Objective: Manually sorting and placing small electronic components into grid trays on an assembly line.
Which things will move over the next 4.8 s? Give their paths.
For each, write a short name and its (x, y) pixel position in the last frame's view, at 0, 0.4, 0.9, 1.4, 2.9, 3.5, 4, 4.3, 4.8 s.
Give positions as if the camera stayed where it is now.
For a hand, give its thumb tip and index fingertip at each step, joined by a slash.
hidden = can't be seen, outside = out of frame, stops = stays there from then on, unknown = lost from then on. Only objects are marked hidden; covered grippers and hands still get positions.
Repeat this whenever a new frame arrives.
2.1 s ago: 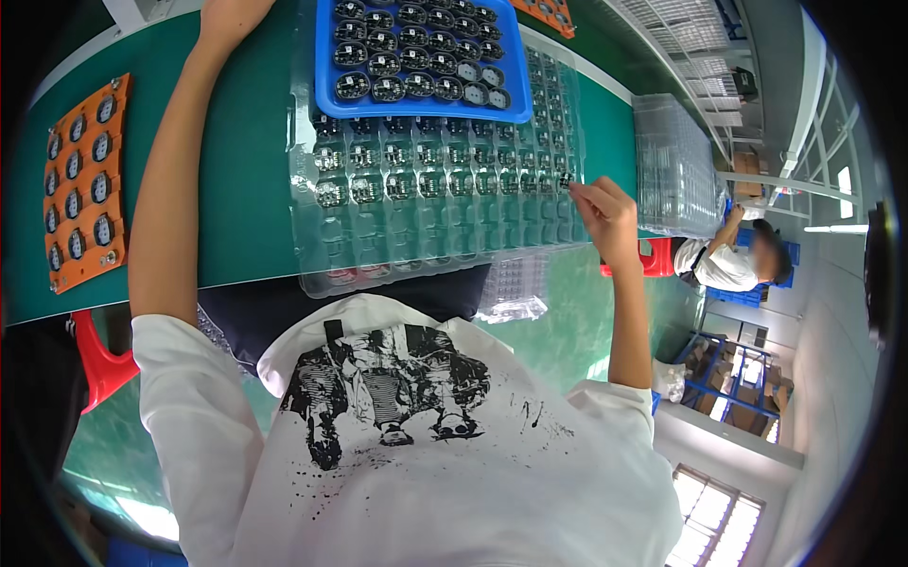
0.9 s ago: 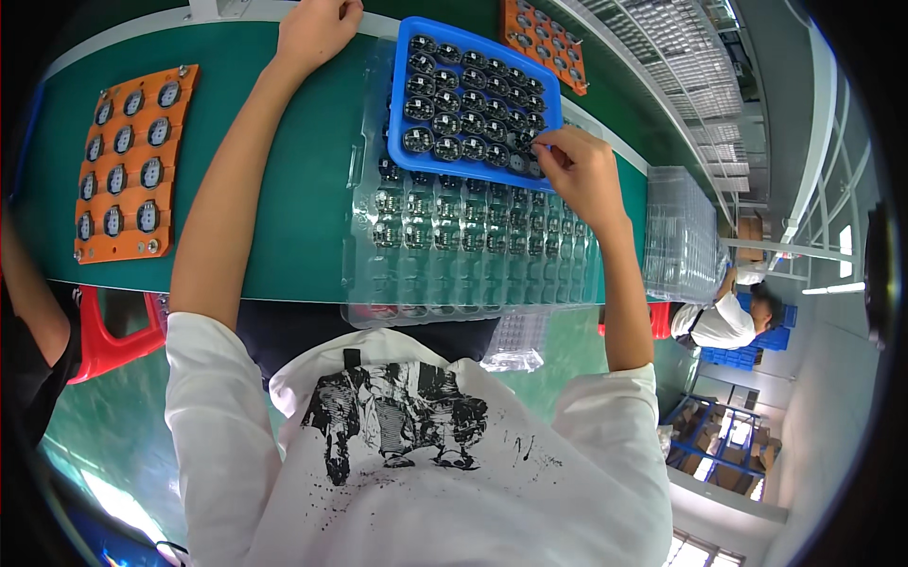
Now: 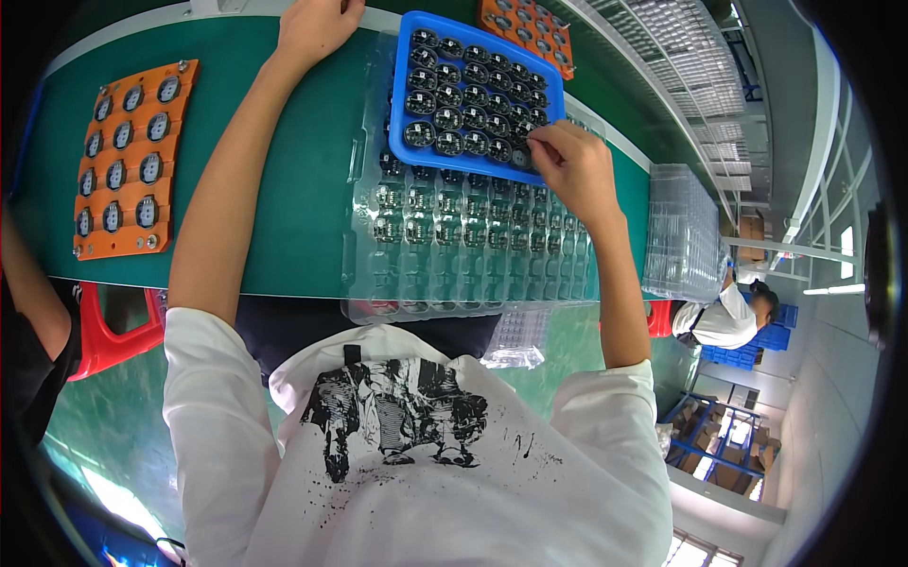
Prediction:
orange fixture plate with twelve parts: (526, 31) (526, 31) (526, 31) (526, 31) (526, 31) outside outside outside (107, 100)
small round black circuit board: (528, 137) (527, 137) (552, 129) (537, 142) stops
left hand: (354, 3)/(351, 4) (350, 3)/(348, 2) (350, 1)/(348, 4) (355, 2)/(353, 3) outside outside outside outside (59, 193)/(66, 156)
right hand: (534, 145)/(535, 138) (535, 149)/(531, 140) (565, 141)/(562, 132) (545, 149)/(545, 144) (595, 188)/(592, 177) (600, 253)/(594, 243) stops

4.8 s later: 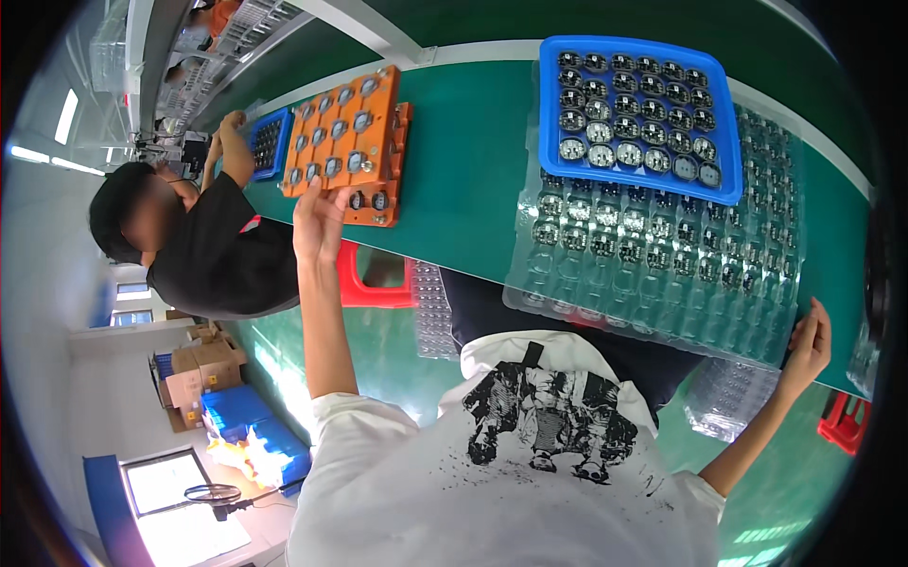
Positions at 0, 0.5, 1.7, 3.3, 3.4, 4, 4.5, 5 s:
orange fixture plate with twelve parts: (340, 132) (352, 157) stops
small round black circuit board: hidden hidden (779, 265) (685, 169) stops
small round black circuit board: hidden hidden hidden hidden hidden (750, 288) (715, 177) (710, 174)
left hand: (314, 180)/(319, 159) (319, 195)/(324, 180) (477, 189)/(488, 177) unknown
right hand: (815, 313)/(812, 298) (814, 317)/(812, 302) (785, 283)/(789, 267) (699, 182)/(700, 173) (700, 182)/(701, 173) (753, 302)/(757, 295) (736, 183)/(735, 174) (726, 182)/(725, 175)

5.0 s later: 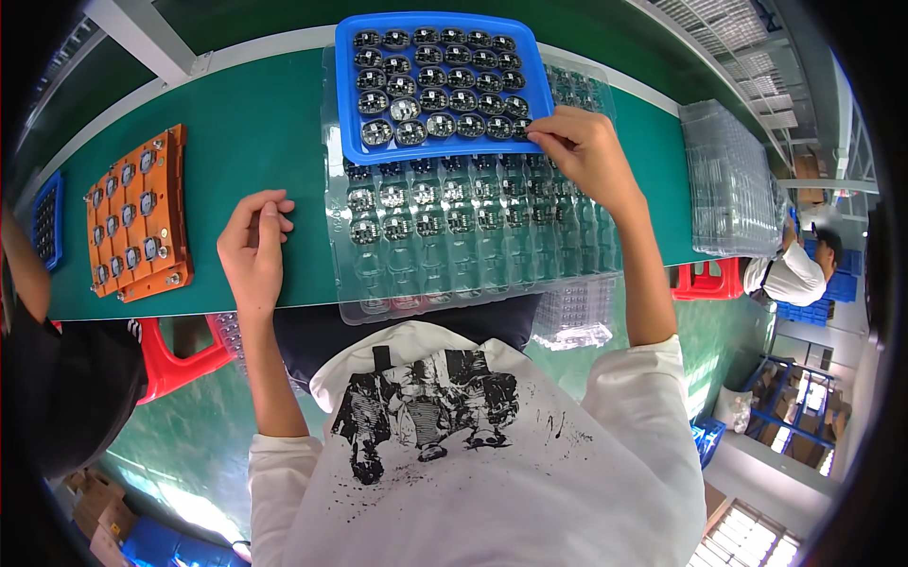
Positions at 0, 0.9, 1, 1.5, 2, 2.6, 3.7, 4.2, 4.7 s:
blue plastic tray of round components: (443, 85) (443, 85) (443, 85) (443, 85) (449, 105) (443, 145) (432, 172) stops
small round black circuit board: (516, 106) (516, 106) (516, 106) (516, 106) (516, 106) (516, 106) (516, 106) (503, 190) (500, 193)
small round black circuit board: (524, 129) (524, 129) (524, 129) (524, 129) (524, 129) (524, 129) (508, 220) stops
left hand: (270, 204)/(282, 194) (602, 405)/(613, 381) (566, 363)/(581, 328) (328, 116)/(321, 148) (321, 106)/(315, 153) (302, 160)/(299, 209) (446, 247)/(451, 228) (447, 233)/(442, 220) (476, 233)/(470, 222)
right hand: (537, 133)/(535, 126) (544, 123)/(541, 110) (551, 119)/(548, 108) (536, 108)/(546, 135) (561, 125)/(567, 159) (565, 167)/(567, 201) (514, 236)/(518, 224) (505, 200)/(510, 189) (515, 203)/(514, 194)

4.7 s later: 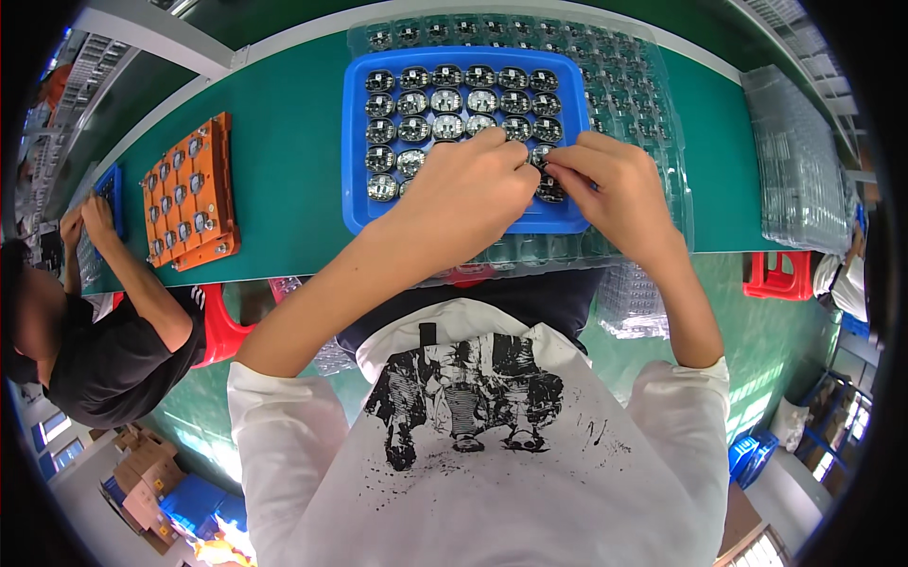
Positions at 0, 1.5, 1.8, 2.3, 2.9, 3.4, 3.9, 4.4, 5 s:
left hand: (517, 202)/(509, 190) (476, 53)/(467, 45) (466, 90)/(457, 85) (474, 103)/(468, 98) (486, 103)/(474, 92) (403, 136)/(401, 116) (412, 139)/(405, 130) (406, 169)/(398, 154) (398, 163)/(392, 152)
right hand: (558, 170)/(556, 160) (566, 94)/(565, 81) (555, 111)/(556, 100) (532, 136)/(533, 120) (531, 137)/(528, 123) (492, 136)/(494, 118) (492, 135)/(492, 121) (471, 149)/(469, 131) (500, 165)/(499, 150)

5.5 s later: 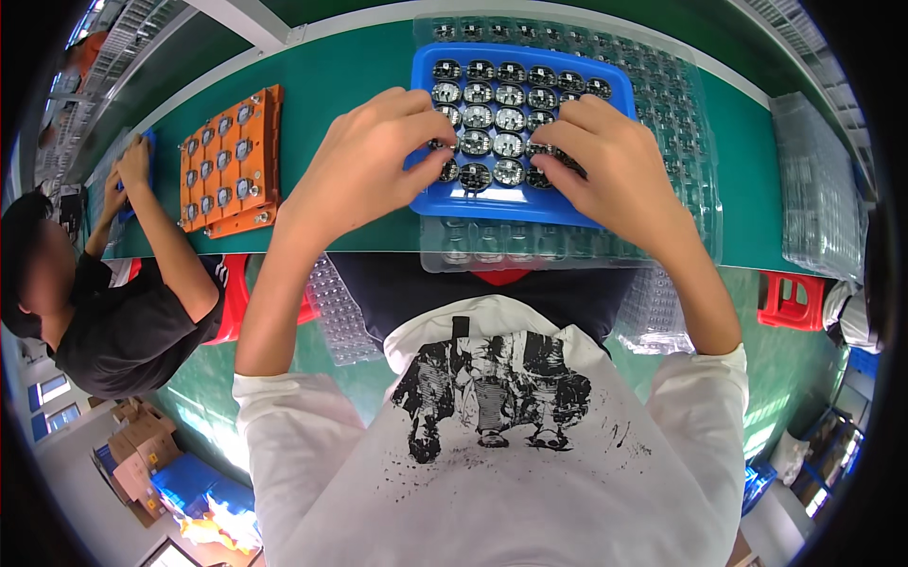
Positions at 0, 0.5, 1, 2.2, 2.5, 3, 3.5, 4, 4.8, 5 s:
left hand: (439, 164)/(437, 144) (467, 194)/(465, 177) (467, 190)/(459, 187) (427, 185)/(423, 168) (436, 185)/(431, 172) (461, 193)/(450, 166) (465, 183)/(455, 163) (503, 193)/(501, 170) (500, 190)/(499, 164) (502, 186)/(496, 168)
right hand: (544, 162)/(544, 146) (565, 150)/(565, 135) (581, 146)/(583, 136) (553, 193)/(556, 173) (552, 191)/(557, 181) (611, 170)/(619, 152) (599, 202)/(608, 171) (611, 202)/(608, 189) stops

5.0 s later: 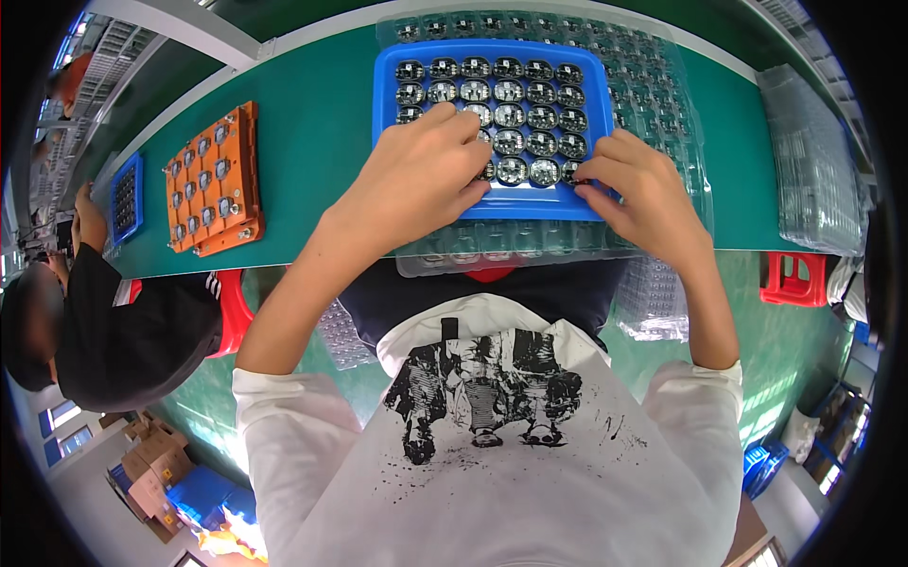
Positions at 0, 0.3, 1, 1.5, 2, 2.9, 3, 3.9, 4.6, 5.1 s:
blue plastic tray of round components: (491, 126) (491, 126) (491, 126) (493, 122) (489, 76) outside outside outside stops
orange fixture plate with twelve parts: (207, 179) (207, 179) (207, 179) (207, 179) (207, 179) (207, 179) (207, 179) (207, 179) (198, 201) (189, 183)
left hand: (476, 186)/(467, 168) (476, 188)/(465, 167) (507, 281)/(529, 270) (449, 203)/(496, 230) (428, 149)/(471, 168) outside outside (187, 74)/(196, 80) (154, 202)/(162, 220) (118, 205)/(137, 196)
right hand: (589, 190)/(588, 179) (595, 162)/(597, 148) (688, 46)/(675, 47) (678, 27)/(669, 31) (673, 26)/(666, 28) (671, 27)/(664, 30) (671, 28)/(664, 31) (684, 28)/(673, 20) (682, 28)/(671, 20) (679, 27)/(669, 28)

